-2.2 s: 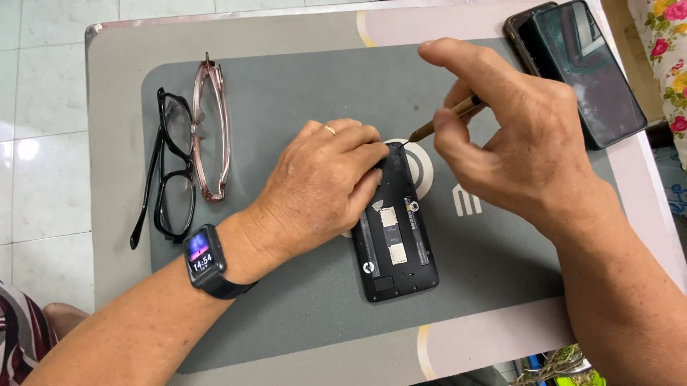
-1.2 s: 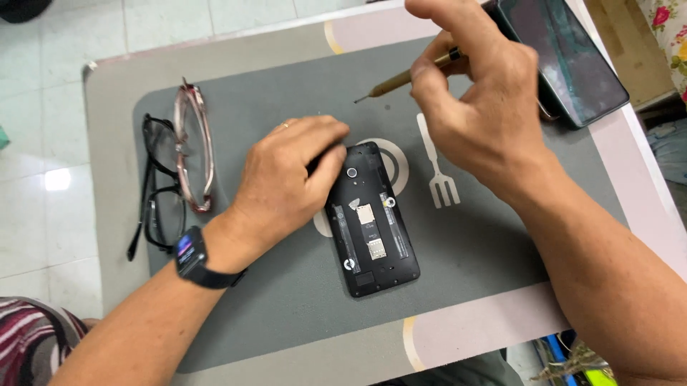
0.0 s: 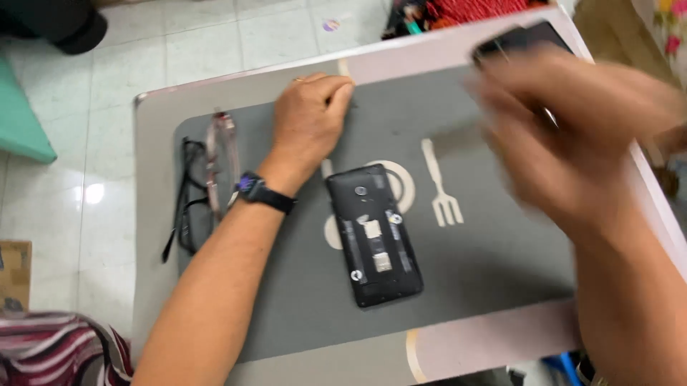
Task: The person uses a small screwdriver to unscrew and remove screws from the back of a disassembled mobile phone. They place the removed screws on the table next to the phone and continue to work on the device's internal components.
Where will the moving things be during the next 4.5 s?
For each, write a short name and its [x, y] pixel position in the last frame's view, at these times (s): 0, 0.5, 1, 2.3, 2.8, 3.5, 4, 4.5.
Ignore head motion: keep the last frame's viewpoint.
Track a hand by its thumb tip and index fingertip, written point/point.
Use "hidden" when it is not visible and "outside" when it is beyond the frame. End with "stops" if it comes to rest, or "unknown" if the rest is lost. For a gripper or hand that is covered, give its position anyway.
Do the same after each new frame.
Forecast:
small brass-colored screwdriver: hidden hidden hidden [416, 196] [403, 200] [412, 188] [399, 203] [406, 195]
left hand: [346, 87]/[356, 91] [329, 77]/[327, 99] [326, 74]/[321, 97] unknown

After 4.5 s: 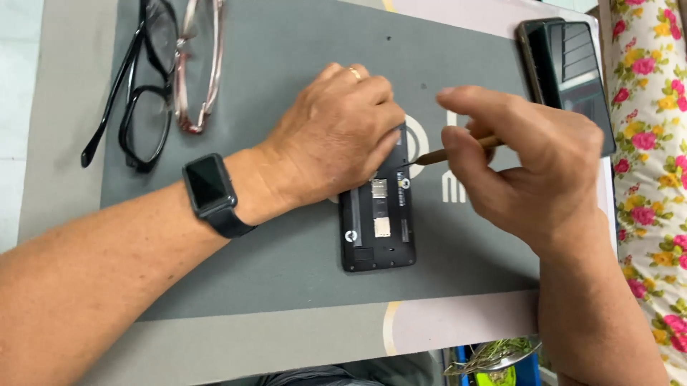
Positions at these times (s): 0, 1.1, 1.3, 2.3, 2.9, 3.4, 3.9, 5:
small brass-colored screwdriver: [449, 152] [453, 154] [463, 148] [452, 156] [440, 162] [449, 160] [457, 153] [458, 152]
left hand: [394, 130]/[376, 134] [372, 132]/[358, 126] [373, 126]/[359, 124] [374, 124]/[357, 126] [375, 126]/[360, 124] [375, 125]/[357, 126] [375, 126]/[360, 123] [373, 127]/[364, 124]
right hand: [457, 121]/[446, 102] [462, 130]/[444, 110] [472, 122]/[443, 100] [467, 144]/[435, 123] [452, 133]/[434, 126] [467, 153]/[426, 136] [456, 125]/[439, 113] [449, 129]/[446, 112]

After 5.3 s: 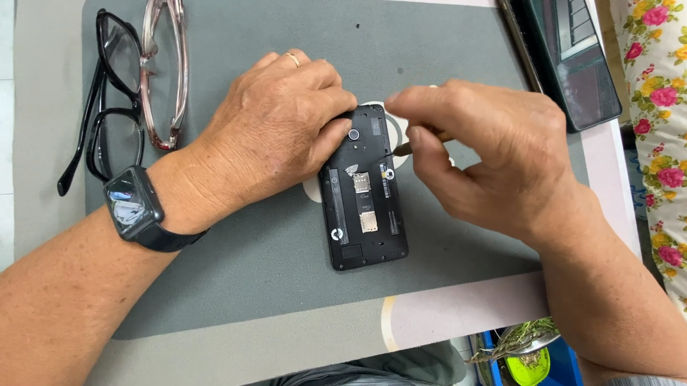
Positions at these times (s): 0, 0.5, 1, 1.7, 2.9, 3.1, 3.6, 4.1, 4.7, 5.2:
small brass-colored screwdriver: [412, 147] [402, 152] [397, 155] [399, 153] [438, 132] [438, 134] [433, 133] [438, 133] stops
right hand: [426, 116]/[397, 113] [424, 120]/[389, 122] [413, 127]/[387, 128] [415, 126]/[385, 126] [423, 102]/[421, 87] [442, 113]/[409, 96] [423, 110]/[421, 95] [446, 114]/[413, 92] [423, 121]/[411, 88] [411, 115]/[417, 93]

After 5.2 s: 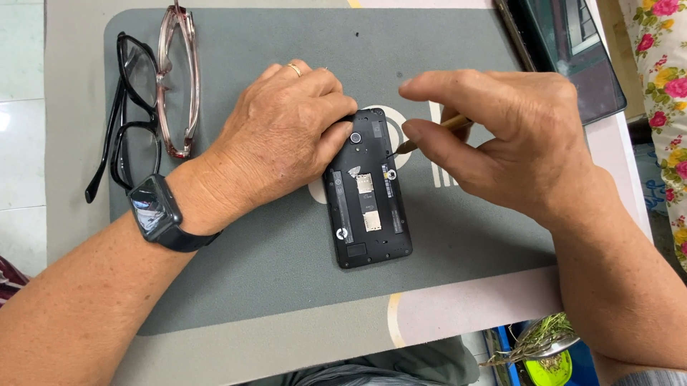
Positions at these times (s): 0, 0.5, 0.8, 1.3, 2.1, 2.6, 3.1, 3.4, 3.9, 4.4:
small brass-colored screwdriver: [436, 132] [433, 133] [433, 133] [432, 136] [449, 52] [427, 46] [427, 42] [431, 40] [481, 27] [465, 74]
tiny black screw: [388, 159] [388, 159] [386, 158] [384, 159] [373, 71] [363, 55] [362, 53] stops
left hand: [349, 126]/[343, 118] [348, 125]/[343, 119] [350, 124]/[344, 118] [350, 125]/[342, 119] [348, 121]/[347, 119] [344, 68]/[350, 51] [354, 50]/[356, 56] [352, 47]/[358, 55] [340, 27]/[345, 40] [327, 95]/[332, 104]
right hand: [408, 117]/[412, 95] [424, 116]/[408, 93] [435, 113]/[410, 98] [444, 106]/[415, 96] [480, 19]/outside [455, 23]/outside [451, 23]/outside [455, 22]/outside outside [472, 31]/outside

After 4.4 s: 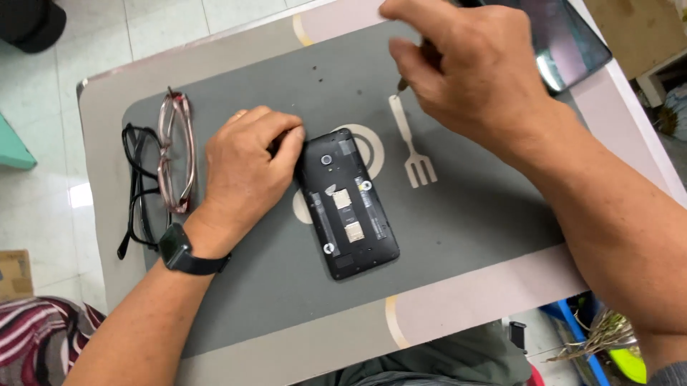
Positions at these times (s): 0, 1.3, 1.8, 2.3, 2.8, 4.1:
small brass-colored screwdriver: [408, 78] [366, 221] [365, 221] [371, 220] [377, 219] [391, 223]
left hand: [293, 128]/[300, 134] [293, 140]/[301, 141] [290, 141]/[301, 143] [291, 141]/[302, 142] [315, 154]/[302, 141] [288, 111]/[284, 134]
right hand: [403, 39]/[388, 13] [382, 178]/[356, 208] [380, 178]/[355, 208] [357, 194]/[340, 212] [393, 193]/[353, 203] [386, 212]/[350, 190]

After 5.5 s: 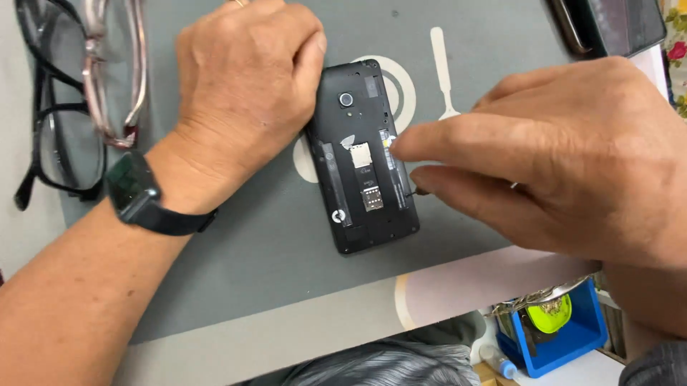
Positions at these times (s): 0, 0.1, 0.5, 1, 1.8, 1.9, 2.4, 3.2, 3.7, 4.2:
small brass-colored screwdriver: [422, 191] [424, 191] [435, 194] [470, 169] [494, 52] [478, 33] [446, 10] outside outside hidden
tiny black screw: hidden hidden hidden [412, 198] [383, 106] [380, 95] [363, 42] [359, 31] [357, 24] [357, 24]
left hand: [307, 36]/[299, 57] [307, 38]/[299, 58] [308, 43]/[303, 58] [311, 43]/[302, 61] [300, 40]/[307, 57] [296, 33]/[309, 52] [326, 16]/[335, 5] [348, 14]/[358, 24] outside/[352, 4] [334, 39]/[329, 56]
right hand: [415, 162]/[406, 143] [415, 155]/[406, 165] [449, 146]/[412, 165] [423, 156]/[414, 131] outside outside outside outside outside unknown

